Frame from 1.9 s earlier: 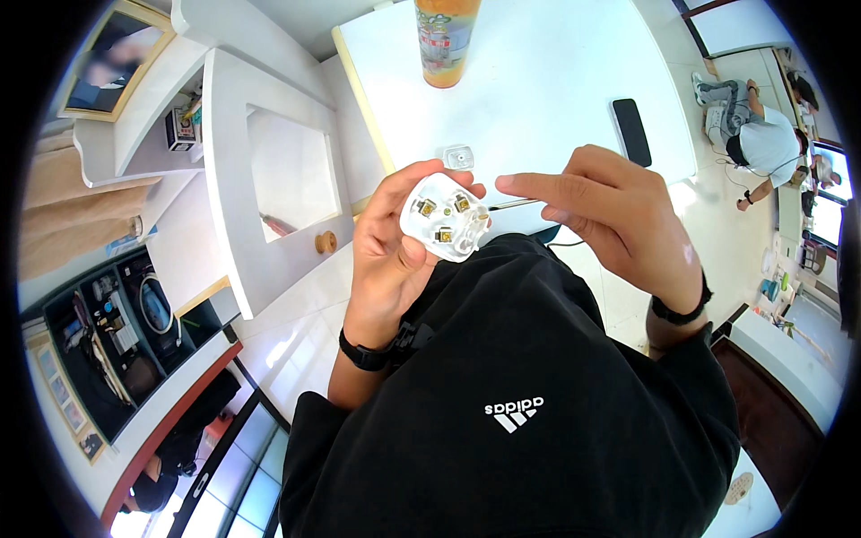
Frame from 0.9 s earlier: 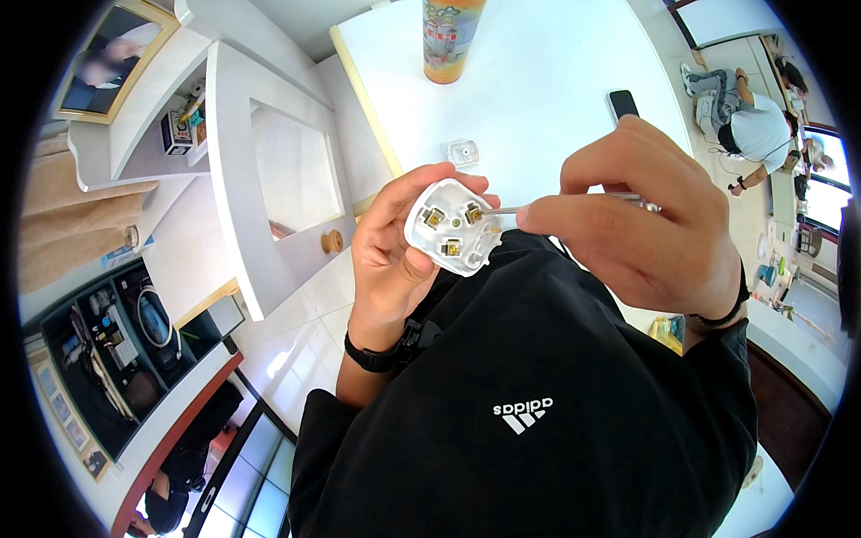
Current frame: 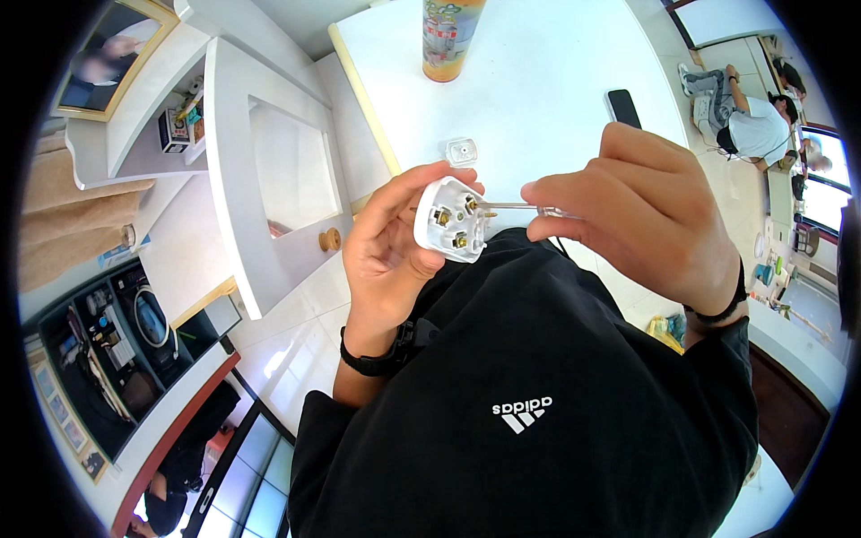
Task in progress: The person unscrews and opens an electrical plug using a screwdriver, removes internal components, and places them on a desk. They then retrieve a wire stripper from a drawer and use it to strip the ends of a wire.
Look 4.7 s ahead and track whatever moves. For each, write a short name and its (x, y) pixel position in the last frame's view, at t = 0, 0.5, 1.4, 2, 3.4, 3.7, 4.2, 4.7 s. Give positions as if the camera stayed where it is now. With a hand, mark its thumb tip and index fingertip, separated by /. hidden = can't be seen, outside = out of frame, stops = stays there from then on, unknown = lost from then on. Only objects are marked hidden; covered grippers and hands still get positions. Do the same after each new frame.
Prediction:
white three-pin plug base: (449, 219) (459, 215) (463, 204) (482, 181) (378, 150) (369, 154) (410, 159) (457, 134)
white plug cover: (460, 151) (460, 151) (460, 151) hidden (463, 150) (494, 131) (508, 135) (496, 137)
small clear-handled screwdriver: (535, 207) (514, 204) (513, 191) (544, 153) hidden (506, 118) (536, 120) (518, 106)
left hand: (447, 264)/(438, 160) (466, 255)/(446, 161) (472, 232)/(453, 156) (469, 203)/(465, 129) (368, 164)/(372, 124) (361, 169)/(365, 129) (435, 181)/(402, 129) (485, 161)/(449, 101)
right hand: (555, 235)/(551, 194) (545, 223)/(541, 193) (533, 211)/(539, 189) (513, 182)/(508, 178) (467, 161)/(468, 135) (500, 127)/(501, 134) (516, 128)/(521, 121) (495, 142)/(489, 96)

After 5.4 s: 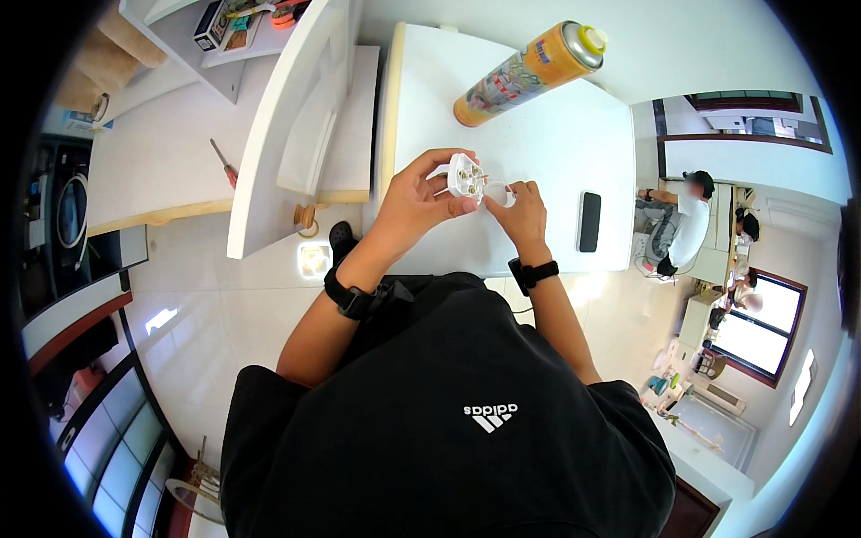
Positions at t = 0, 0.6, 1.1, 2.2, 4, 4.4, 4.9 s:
white three-pin plug base: (465, 179) (458, 182) (453, 205) (446, 187) (443, 182) stops
white plug cover: (499, 194) (499, 194) (498, 198) (483, 213) (409, 219) (409, 221) (401, 224)
left hand: (478, 205)/(471, 155) (464, 205)/(463, 160) (453, 231)/(458, 169) (468, 221)/(452, 157) (468, 215)/(452, 153) stops
right hand: (488, 200)/(511, 189) (527, 195)/(529, 180) (498, 205)/(487, 178) (481, 222)/(488, 164) (467, 218)/(475, 165) (468, 218)/(477, 165) (465, 215)/(463, 169)

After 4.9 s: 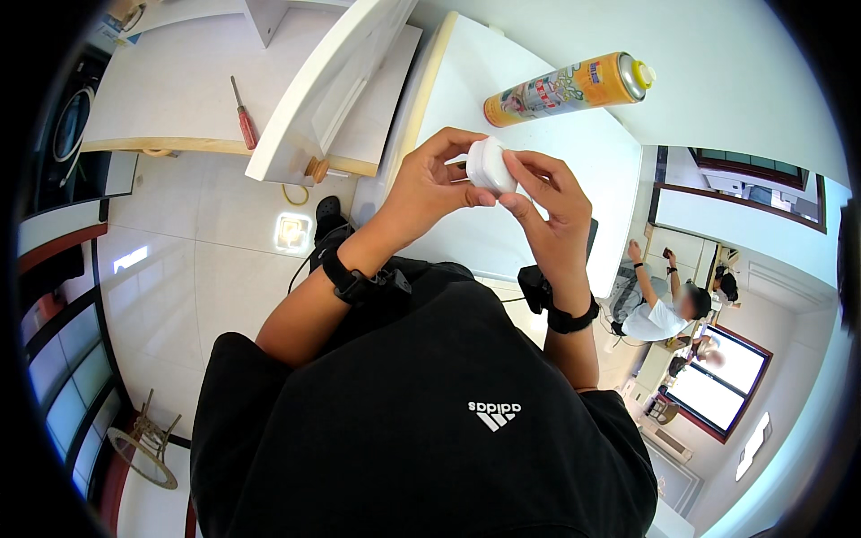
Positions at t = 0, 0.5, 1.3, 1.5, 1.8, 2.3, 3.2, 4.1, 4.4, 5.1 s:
white three-pin plug base: (476, 164) (481, 174) (520, 194) (528, 208) (538, 221) (560, 239) (529, 213) (535, 221) (537, 224) (557, 219)
white plug cover: (498, 167) (505, 178) (514, 208) (520, 225) (527, 248) (543, 267) (518, 233) (525, 242) (528, 245) (544, 251)
left hand: (494, 200)/(488, 140) (496, 216)/(495, 148) (492, 186)/(508, 169) (495, 198)/(515, 183) (504, 217)/(528, 205) (525, 251)/(552, 213) (524, 188)/(532, 179) (541, 207)/(560, 185) (541, 214)/(556, 191) (545, 244)/(544, 171)
right hand: (496, 200)/(506, 156) (516, 185)/(514, 160) (527, 216)/(551, 189) (535, 224)/(562, 200) (542, 244)/(571, 225) (550, 250)/(583, 244) (541, 239)/(561, 218) (544, 244)/(561, 227) (549, 245)/(564, 230) (555, 243)/(594, 227)

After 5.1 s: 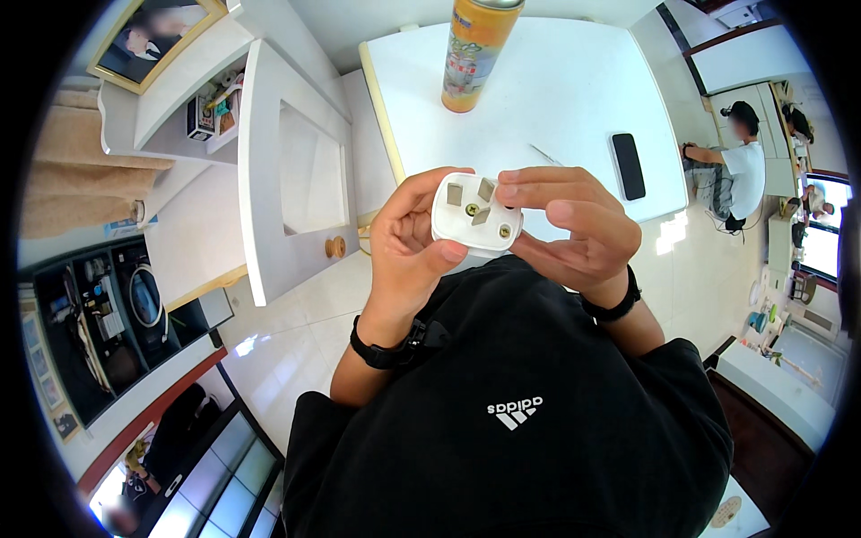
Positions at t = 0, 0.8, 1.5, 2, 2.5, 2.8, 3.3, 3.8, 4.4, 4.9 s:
white three-pin plug base: (476, 213) (473, 205) (476, 239) (416, 243) (455, 250) (478, 268) (482, 285) (483, 291) (482, 303) (477, 309)
white plug cover: (478, 252) (478, 261) (479, 269) (417, 272) (466, 273) hidden hidden hidden hidden hidden
small clear-handled screwdriver: (549, 157) (549, 157) (549, 157) (549, 157) (542, 144) (546, 239) (535, 249) (532, 264) (526, 286) (513, 301)
left hand: (464, 251)/(453, 168) (467, 220)/(459, 163) (455, 251)/(463, 243) (403, 239)/(407, 242) (435, 254)/(455, 258) (459, 275)/(478, 285) (471, 289)/(484, 298) (465, 293)/(487, 305) (465, 312)/(483, 321) (460, 321)/(478, 325)
right hand: (498, 231)/(507, 202) (501, 214)/(505, 212) (492, 247)/(514, 235) (563, 148)/(573, 120) (551, 159)/(553, 150) (572, 232)/(561, 209) (558, 247)/(545, 229) (561, 269)/(548, 237) (544, 316)/(556, 262) (540, 322)/(555, 286)

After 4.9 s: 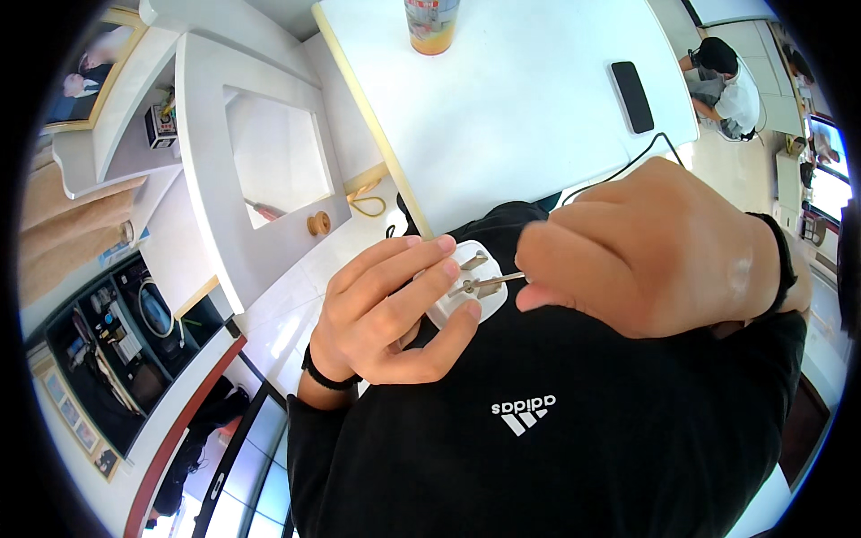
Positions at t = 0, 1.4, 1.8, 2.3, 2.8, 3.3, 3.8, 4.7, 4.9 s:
white three-pin plug base: (472, 285) (476, 314) (477, 313) (471, 316) (473, 318) (473, 319) (476, 327) (488, 337) (487, 335)
small clear-handled screwdriver: (513, 276) (497, 316) (497, 319) (490, 323) (494, 323) (520, 317) (520, 322) (506, 345) (509, 343)
left hand: (455, 299)/(474, 308) (458, 323)/(471, 339) (460, 321)/(475, 343) (462, 324)/(469, 342) (461, 325)/(468, 342) (460, 331)/(467, 351) (457, 335)/(471, 357) (474, 346)/(481, 358) (473, 344)/(481, 354)
right hand: (549, 300)/(564, 256) (558, 303)/(587, 298) (533, 335)/(567, 330) (543, 324)/(528, 310) (533, 341)/(530, 313) (547, 350)/(578, 308) (518, 356)/(570, 334) (553, 367)/(592, 352) (545, 378)/(577, 352)

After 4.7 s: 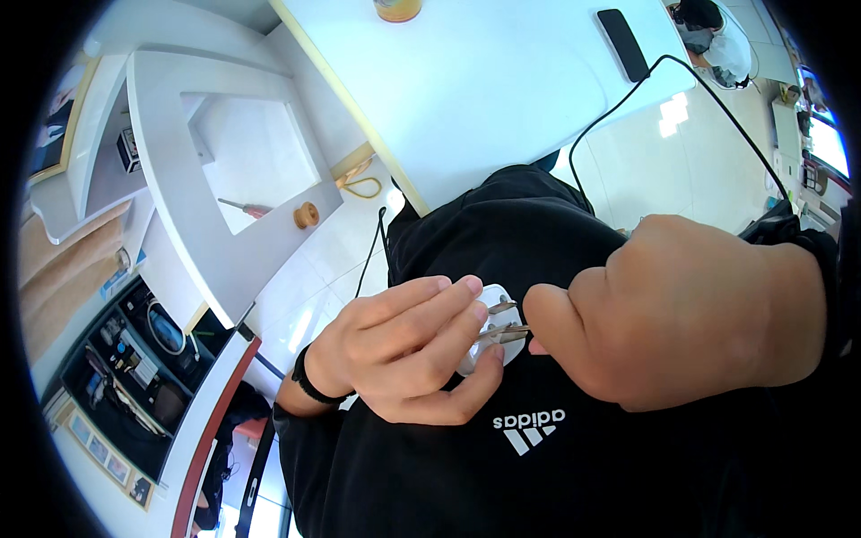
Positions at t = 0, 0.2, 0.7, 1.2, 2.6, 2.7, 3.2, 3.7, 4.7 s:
white three-pin plug base: (498, 323) (496, 321) (494, 304) (473, 212) (444, 66) stops
small clear-handled screwdriver: (519, 328) (522, 325) (522, 307) (557, 215) (522, 48) (515, 51) (504, 71) stops
left hand: (484, 334)/(492, 349) (482, 332)/(492, 344) (482, 309)/(495, 325) (453, 237)/(471, 222) (450, 85)/(431, 53) (449, 85)/(429, 53) (428, 94)/(400, 64) (429, 100)/(404, 70) (450, 77)/(434, 49)
right hand: (575, 349)/(618, 330) (567, 363)/(600, 330) (556, 338)/(595, 309) (590, 224)/(611, 210) (531, 58)/(519, 47) (525, 59)/(512, 46) (803, 442)/(789, 450) unknown

